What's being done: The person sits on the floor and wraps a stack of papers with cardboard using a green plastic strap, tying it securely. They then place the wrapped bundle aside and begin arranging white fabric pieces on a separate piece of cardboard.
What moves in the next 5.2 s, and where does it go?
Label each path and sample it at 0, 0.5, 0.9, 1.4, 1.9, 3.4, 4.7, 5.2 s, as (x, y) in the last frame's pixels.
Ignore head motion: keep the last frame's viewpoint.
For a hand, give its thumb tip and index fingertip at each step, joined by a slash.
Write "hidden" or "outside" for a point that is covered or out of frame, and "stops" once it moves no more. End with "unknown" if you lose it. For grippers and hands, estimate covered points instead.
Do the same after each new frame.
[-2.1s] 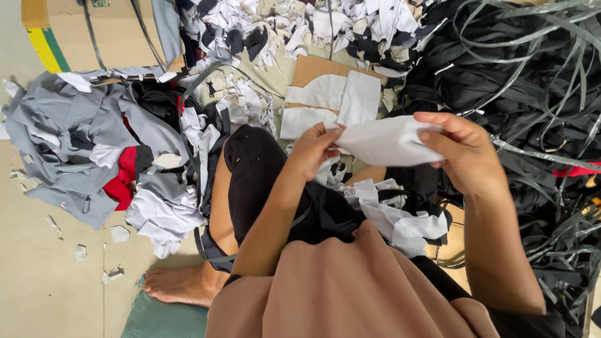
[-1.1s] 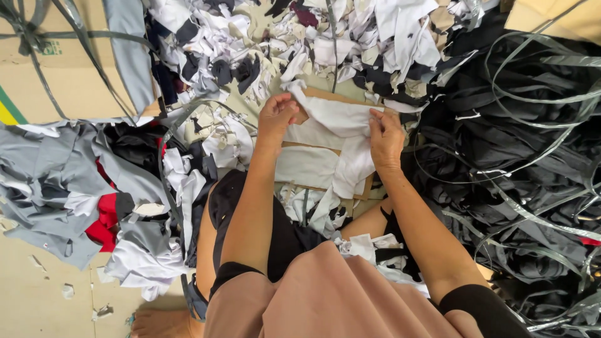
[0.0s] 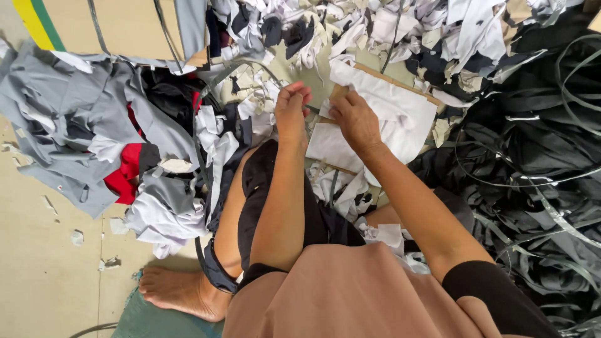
white fabric piece: (423, 287) (423, 287) (423, 287) (436, 320) (452, 337) (353, 105) (395, 149) (355, 116)
left hand: (300, 99)/(301, 85) (352, 141)/(354, 129) (407, 241)/(417, 232) (433, 315)/(431, 308) outside/(458, 335) (345, 156)/(335, 134) (363, 172)/(371, 161) (336, 148)/(334, 141)
right hand: (330, 110)/(335, 107) (413, 185)/(411, 176) (413, 284)/(418, 274) (435, 303)/(437, 292) outside/(491, 291) (365, 71)/(371, 61) (420, 97)/(421, 88) (358, 66)/(357, 60)

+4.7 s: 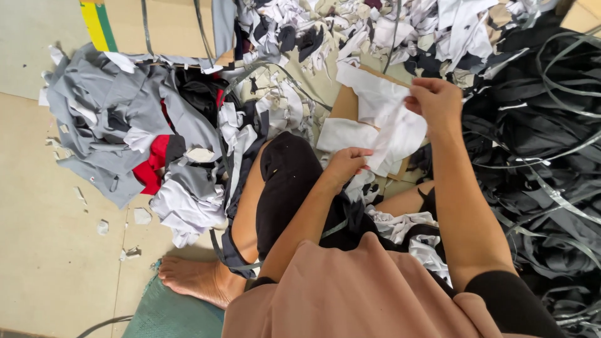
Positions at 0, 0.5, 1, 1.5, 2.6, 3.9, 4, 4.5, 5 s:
white fabric piece: (394, 139) (356, 112) (357, 99) (346, 105) stops
white fabric piece: hidden hidden hidden hidden hidden (494, 306) (539, 334) (467, 270) (452, 229)
crumpled white fabric scrap: hidden hidden hidden hidden hidden (437, 271) (429, 272) (412, 265) (426, 263)
left hand: (366, 162)/(373, 153) (340, 140)/(338, 137) (342, 144)/(324, 134) (324, 144)/(307, 123) (324, 135)/(320, 120) (470, 284)/(476, 272) (450, 280)/(462, 273) (450, 267)/(457, 259) (435, 238)/(432, 230)
right hand: (413, 88)/(414, 81) (359, 68)/(357, 63) (335, 131)/(350, 127) (349, 126)/(357, 132) (335, 148)/(334, 129) (496, 297)/(509, 270) (532, 325)/(555, 295) (471, 248)/(490, 232) (460, 229)/(468, 212)

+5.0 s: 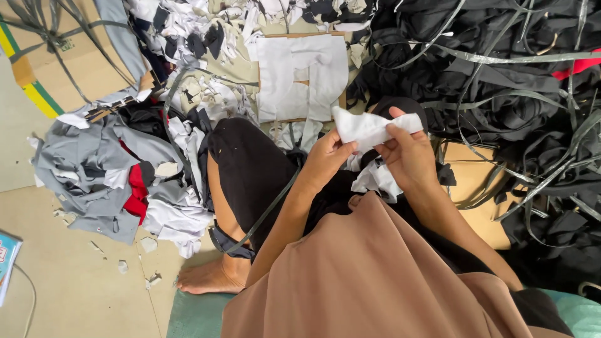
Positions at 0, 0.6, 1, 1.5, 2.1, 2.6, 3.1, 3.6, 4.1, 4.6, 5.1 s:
white fabric piece: (372, 128) (362, 143) (311, 67) (282, 88) (299, 77) (308, 76) (308, 76) (308, 76) (308, 76) (308, 76) hidden
handful of white and black fabric scraps: hidden hidden hidden hidden hidden hidden outside outside outside outside (293, 80)
left hand: (361, 142)/(359, 138) (364, 161)/(365, 121) (283, 121)/(285, 111) (277, 116)/(274, 105) (310, 127)/(300, 113) (309, 132)/(298, 112) (305, 132)/(295, 112) (316, 74)/(307, 47) (313, 44)/(300, 17) outside (255, 77)/(261, 73)
right hand: (390, 128)/(392, 111) (361, 127)/(350, 123) (317, 53)/(303, 50) (286, 57)/(281, 55) (299, 33)/(291, 19) (333, 121)/(319, 112) (338, 122)/(325, 112) (321, 43)/(313, 5) outside outside (295, 75)/(288, 61)

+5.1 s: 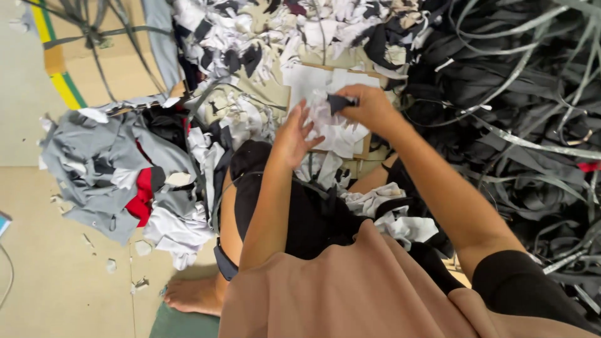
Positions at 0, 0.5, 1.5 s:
left hand: (296, 107)/(301, 101) (301, 121)/(302, 114) (295, 121)/(300, 112)

